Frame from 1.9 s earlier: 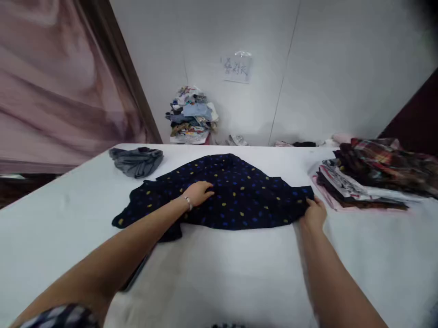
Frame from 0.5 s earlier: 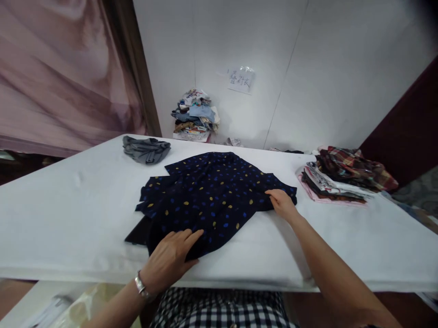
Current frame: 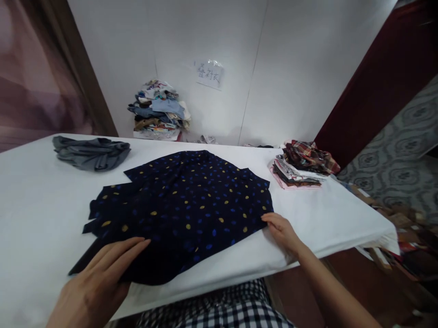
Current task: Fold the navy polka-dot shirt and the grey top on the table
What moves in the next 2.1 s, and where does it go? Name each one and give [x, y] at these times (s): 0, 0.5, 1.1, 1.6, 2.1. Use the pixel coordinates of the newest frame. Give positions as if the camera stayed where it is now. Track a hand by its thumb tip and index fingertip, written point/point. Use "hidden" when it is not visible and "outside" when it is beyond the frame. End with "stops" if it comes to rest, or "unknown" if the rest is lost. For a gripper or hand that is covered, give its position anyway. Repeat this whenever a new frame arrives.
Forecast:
navy polka-dot shirt: [188, 208] [187, 206] [186, 201] [186, 197] [186, 202]
left hand: [119, 276]/[147, 240] [121, 262]/[139, 240] [137, 226]/[132, 234] [130, 221]/[130, 232] [143, 214]/[140, 227]
right hand: [271, 223]/[262, 220] [260, 204]/[257, 203] [261, 223]/[255, 216] [213, 222]/[209, 225] [244, 210]/[243, 213]

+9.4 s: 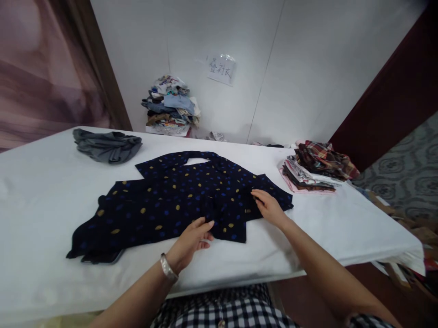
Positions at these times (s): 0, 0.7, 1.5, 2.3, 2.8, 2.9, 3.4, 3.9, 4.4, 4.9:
navy polka-dot shirt: [188, 202] [204, 193] [201, 192] [199, 200] [198, 200] [197, 201] [202, 199] [190, 197] [211, 201] [221, 206]
left hand: [216, 223]/[210, 220] [207, 126]/[207, 128] [170, 125]/[171, 131] [147, 189]/[149, 188] [136, 214]/[134, 209] [129, 207]/[132, 204] [147, 219]/[148, 213] [145, 236]/[162, 229] [162, 232]/[171, 233] [164, 208]/[165, 205]
right hand: [257, 200]/[249, 193] [259, 198]/[258, 184] [260, 195]/[261, 183] [266, 199]/[260, 197] [268, 202]/[263, 203] [270, 202]/[265, 203] [274, 202]/[268, 203] [279, 195]/[285, 192] [294, 196]/[293, 190] [279, 194]/[278, 188]

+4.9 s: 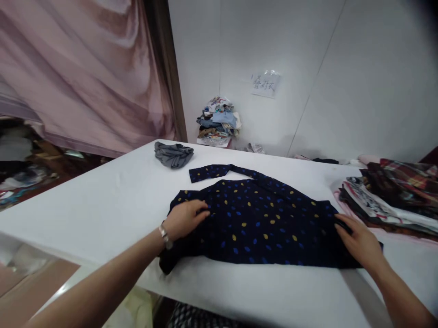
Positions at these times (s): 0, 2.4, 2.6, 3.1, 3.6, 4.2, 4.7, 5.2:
navy polka-dot shirt: [259, 223] [231, 222] [234, 227] [246, 230] [246, 229] [241, 226] [240, 227] [236, 228]
left hand: [207, 213]/[208, 210] [186, 194]/[194, 195] [184, 211]/[192, 214] [186, 226]/[191, 227] [212, 207]/[211, 199] [214, 207]/[213, 199] [214, 194]/[211, 198] [213, 192]/[209, 197]
right hand: [336, 225]/[333, 216] [402, 196]/[372, 178] [414, 247]/[397, 224] [387, 266]/[398, 249] [298, 201]/[304, 190] [328, 202]/[331, 201] [308, 194]/[306, 191] unknown

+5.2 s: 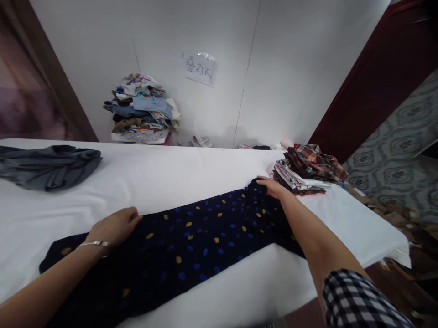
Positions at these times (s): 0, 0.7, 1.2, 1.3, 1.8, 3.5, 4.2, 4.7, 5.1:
navy polka-dot shirt: [185, 246] [178, 242] [178, 246] [176, 247] [174, 253] [190, 243] [214, 232] [219, 226] [216, 226]
left hand: [141, 213]/[137, 222] [182, 271]/[184, 256] [198, 297]/[202, 290] [205, 300]/[210, 294] [251, 287]/[254, 240] [145, 211]/[138, 219] [118, 232]/[112, 229] [109, 241]/[100, 238] [108, 236]/[93, 232]

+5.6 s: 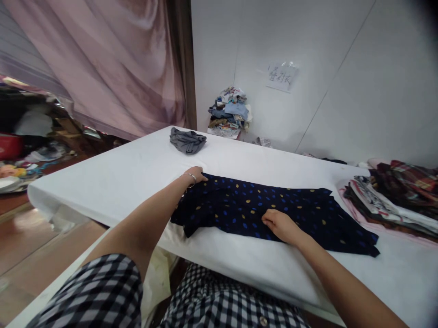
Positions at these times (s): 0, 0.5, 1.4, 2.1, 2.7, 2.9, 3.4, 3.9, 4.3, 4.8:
navy polka-dot shirt: [264, 210] [265, 213] [273, 216] [275, 218] [279, 217] [278, 216] [282, 216] [291, 217] [314, 222] [296, 217]
left hand: [208, 181]/[203, 176] [203, 182]/[201, 175] [195, 225]/[189, 218] [172, 213]/[173, 210] [202, 192]/[188, 194] [201, 193]/[190, 193] [199, 193]/[195, 191] [230, 178]/[231, 175] [312, 202]/[312, 194] [241, 200]/[233, 187]
right hand: [265, 219]/[262, 224] [234, 198]/[232, 193] [232, 213]/[226, 212] [232, 214]/[226, 209] [227, 224]/[220, 218] [227, 224]/[220, 218] [228, 224]/[221, 218] [225, 237]/[218, 237] [223, 248]/[220, 249] [235, 222]/[227, 221]

